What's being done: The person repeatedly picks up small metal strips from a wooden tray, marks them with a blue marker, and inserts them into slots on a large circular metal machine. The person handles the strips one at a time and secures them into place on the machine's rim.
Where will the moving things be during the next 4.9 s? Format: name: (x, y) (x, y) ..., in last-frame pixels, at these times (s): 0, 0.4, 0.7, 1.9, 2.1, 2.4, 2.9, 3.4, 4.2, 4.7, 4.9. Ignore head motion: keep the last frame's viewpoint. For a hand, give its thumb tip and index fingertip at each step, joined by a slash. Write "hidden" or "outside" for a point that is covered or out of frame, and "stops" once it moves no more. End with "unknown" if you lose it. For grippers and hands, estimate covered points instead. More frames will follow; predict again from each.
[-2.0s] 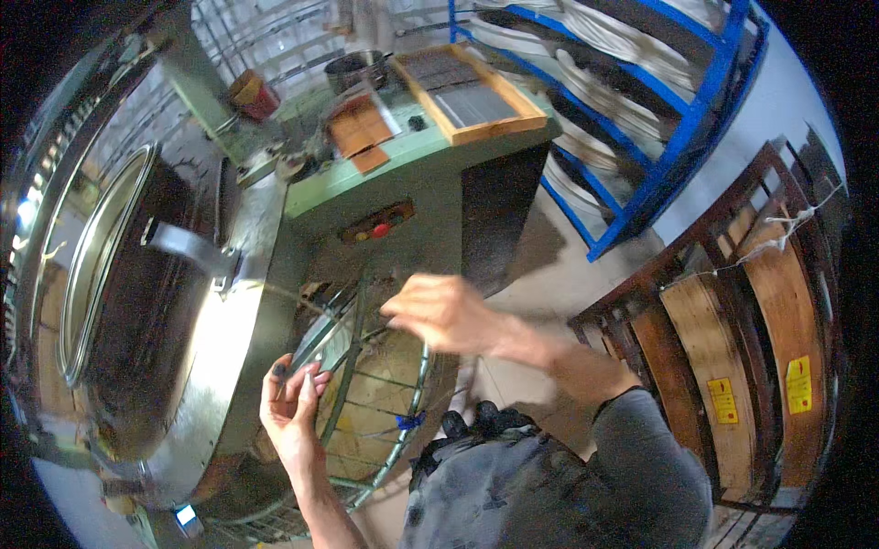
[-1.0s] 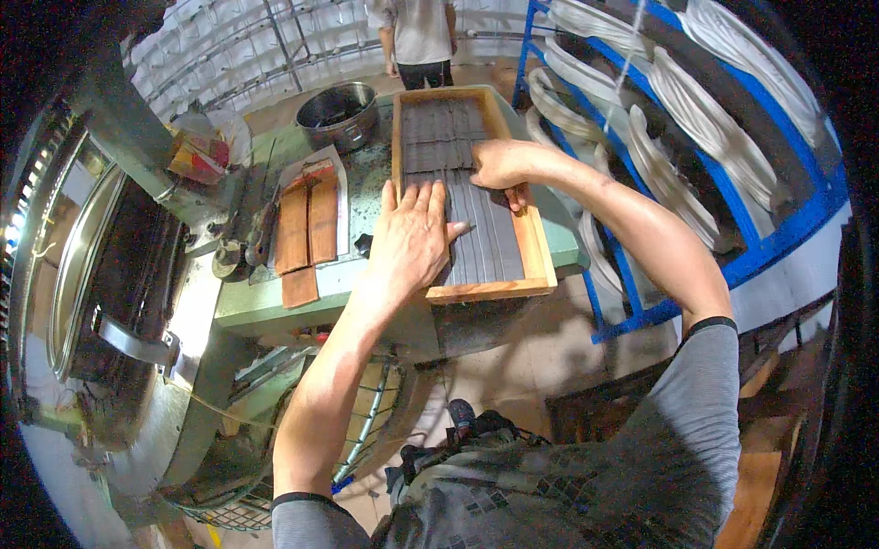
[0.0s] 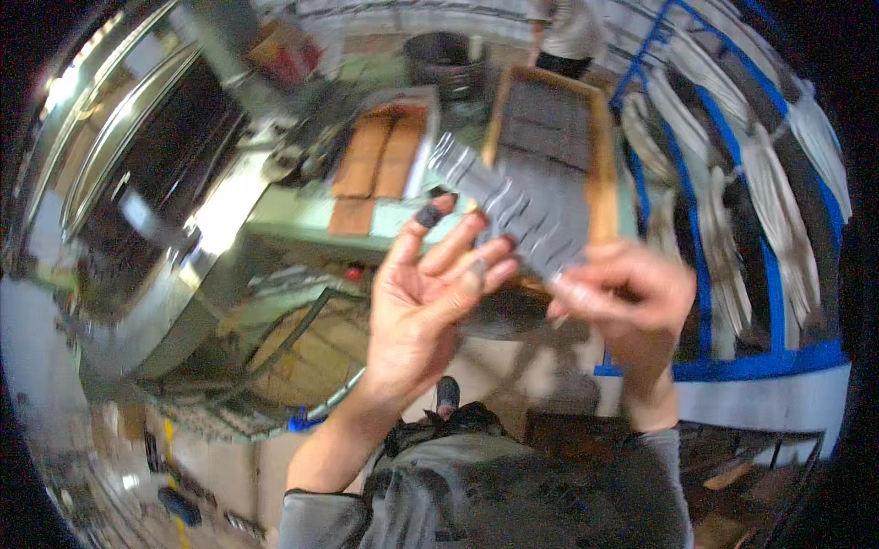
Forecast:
bundle of thin metal strips: (505, 213) (287, 366) (215, 453) (207, 461) (196, 451) (188, 445) (171, 444) (181, 476) (145, 418) (131, 400) (123, 380)
blue air blow gun: (299, 420) (299, 420) (299, 420) (304, 413) (337, 399) (333, 415) (265, 452) (249, 422) (237, 363) (297, 415) (301, 416)
left hand: (477, 266)/(448, 196) (303, 381)/(288, 357) (226, 461)/(214, 441) (208, 463)/(197, 448) (196, 454)/(186, 436) (186, 446)/(178, 428) (177, 448)/(161, 430) (190, 489)/(193, 488) (147, 419)/(132, 399) (132, 403)/(123, 378) (120, 387)/(117, 357)
right hand: (560, 291)/(573, 286) (337, 409)/(334, 404) (254, 477)/(245, 475) (281, 440)/(286, 419) (314, 418)/(323, 405) (289, 430)/(293, 427) (218, 479)/(231, 483) (207, 466)/(221, 467) (193, 405)/(210, 405) (245, 415)/(243, 400) (148, 417)/(139, 404)

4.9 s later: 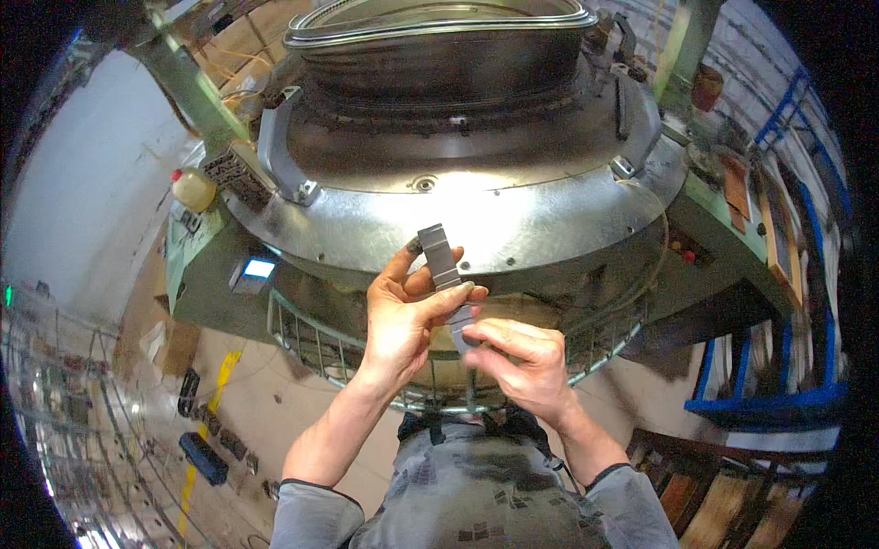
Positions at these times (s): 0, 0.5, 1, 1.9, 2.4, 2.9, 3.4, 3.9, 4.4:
bundle of thin metal strips: (448, 281) (429, 241) (453, 238) (378, 335) (375, 353) (375, 346) (371, 333) (392, 359) (417, 393)
left hand: (460, 289)/(440, 241) (394, 254)/(387, 186) (402, 283)/(409, 241) (377, 342)/(384, 331) (367, 364)/(378, 350) (363, 367)/(367, 354) (373, 342)/(382, 326) (393, 372)/(400, 352) (419, 402)/(429, 377)
right hand: (476, 353)/(475, 327) (427, 287)/(427, 285) (449, 285)/(453, 283) (378, 330)/(376, 315) (381, 331)/(389, 333) (369, 324)/(380, 330) (368, 310)/(373, 309) (407, 324)/(403, 338) (424, 368)/(427, 366)

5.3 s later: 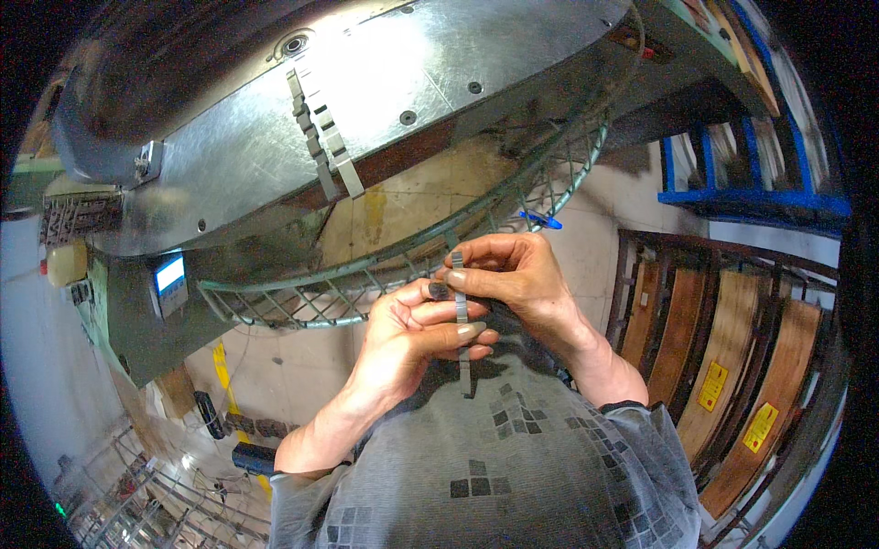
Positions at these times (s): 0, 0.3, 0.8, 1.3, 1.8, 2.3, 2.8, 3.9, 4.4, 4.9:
bundle of thin metal strips: (461, 318) (459, 307) (407, 290) outside outside outside outside outside stops
left hand: (465, 326)/(460, 289) (465, 317)/(458, 277) (418, 310)/(400, 280) outside outside outside outside outside stops
right hand: (453, 278)/(448, 269) (456, 270)/(446, 258) (457, 275)/(461, 265) (321, 31)/(309, 17) outside outside outside outside stops

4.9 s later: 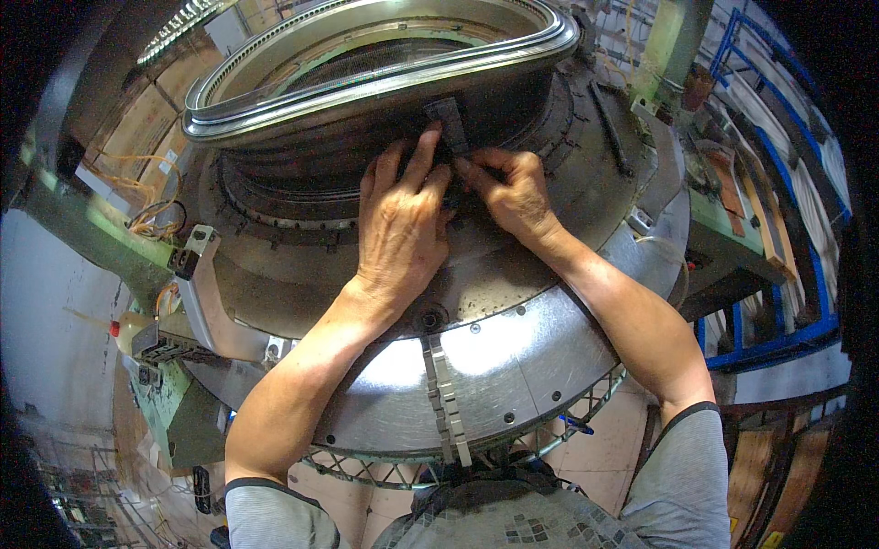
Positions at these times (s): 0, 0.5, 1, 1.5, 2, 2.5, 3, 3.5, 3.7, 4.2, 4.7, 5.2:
left hand: (438, 208)/(448, 162) (435, 212)/(445, 169) (438, 213)/(445, 166) (437, 212)/(445, 167) (437, 212)/(445, 166) (438, 213)/(447, 168) (431, 213)/(441, 179) (429, 213)/(439, 180) unknown

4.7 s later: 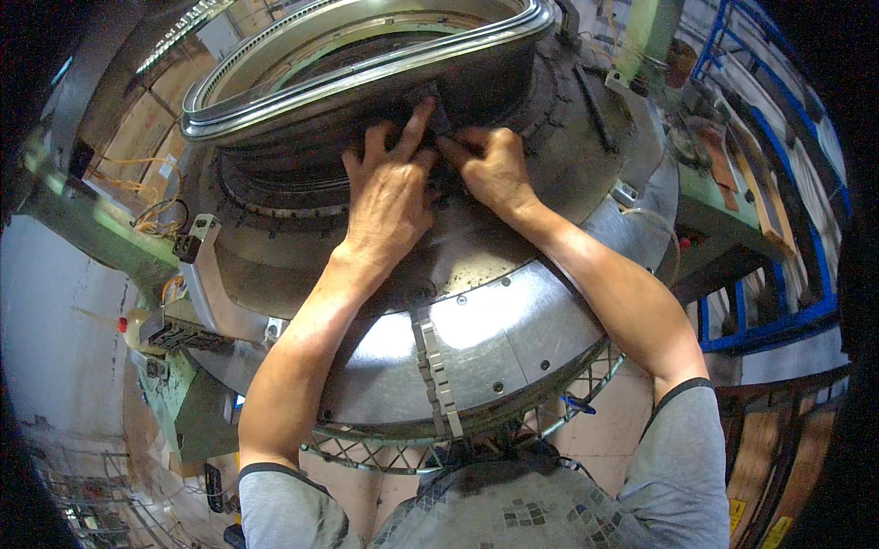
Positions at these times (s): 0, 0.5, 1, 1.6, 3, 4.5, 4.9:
bundle of thin metal strips: (435, 113) (436, 110) (437, 110) (436, 114) (440, 113) (434, 130) (435, 137)
left hand: (423, 194)/(435, 153) (419, 189)/(431, 153) (416, 190)/(430, 152) (412, 184)/(424, 155) (410, 174)/(421, 153) (384, 174)/(406, 149) (375, 172)/(393, 153)
right hand: (443, 145)/(446, 144) (442, 144)/(445, 143) (449, 148)/(446, 143) (440, 139)/(446, 135) (440, 138)/(449, 134) (450, 176)/(444, 171) (439, 172)/(444, 175)

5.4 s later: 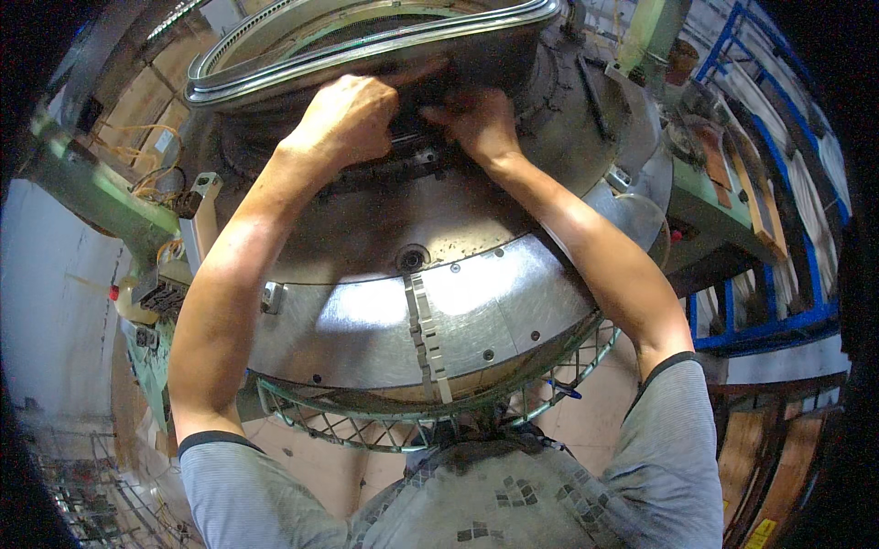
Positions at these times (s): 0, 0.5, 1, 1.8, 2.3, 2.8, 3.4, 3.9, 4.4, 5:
second bundle of thin metal strips: (427, 338) (427, 338) (427, 338) (427, 338) (427, 338) (427, 338) (420, 364) (380, 420) (396, 428) (389, 427)
left hand: (370, 125)/(372, 119) (368, 128)/(368, 125) (368, 150)/(362, 144) (376, 154)/(365, 149) (380, 159)/(378, 148) (389, 149)/(388, 127) (393, 400)/(374, 369) (401, 445)/(377, 417) (400, 446)/(394, 425) (395, 436)/(393, 410)
right hand: (426, 110)/(444, 106) (420, 96)/(469, 87) (420, 81)/(409, 87) (448, 64)/(435, 64) (453, 69)/(440, 66) (479, 366)/(479, 350) (433, 421)/(455, 426) (412, 464)/(430, 454) (387, 416)/(385, 412) (386, 410)/(385, 398)

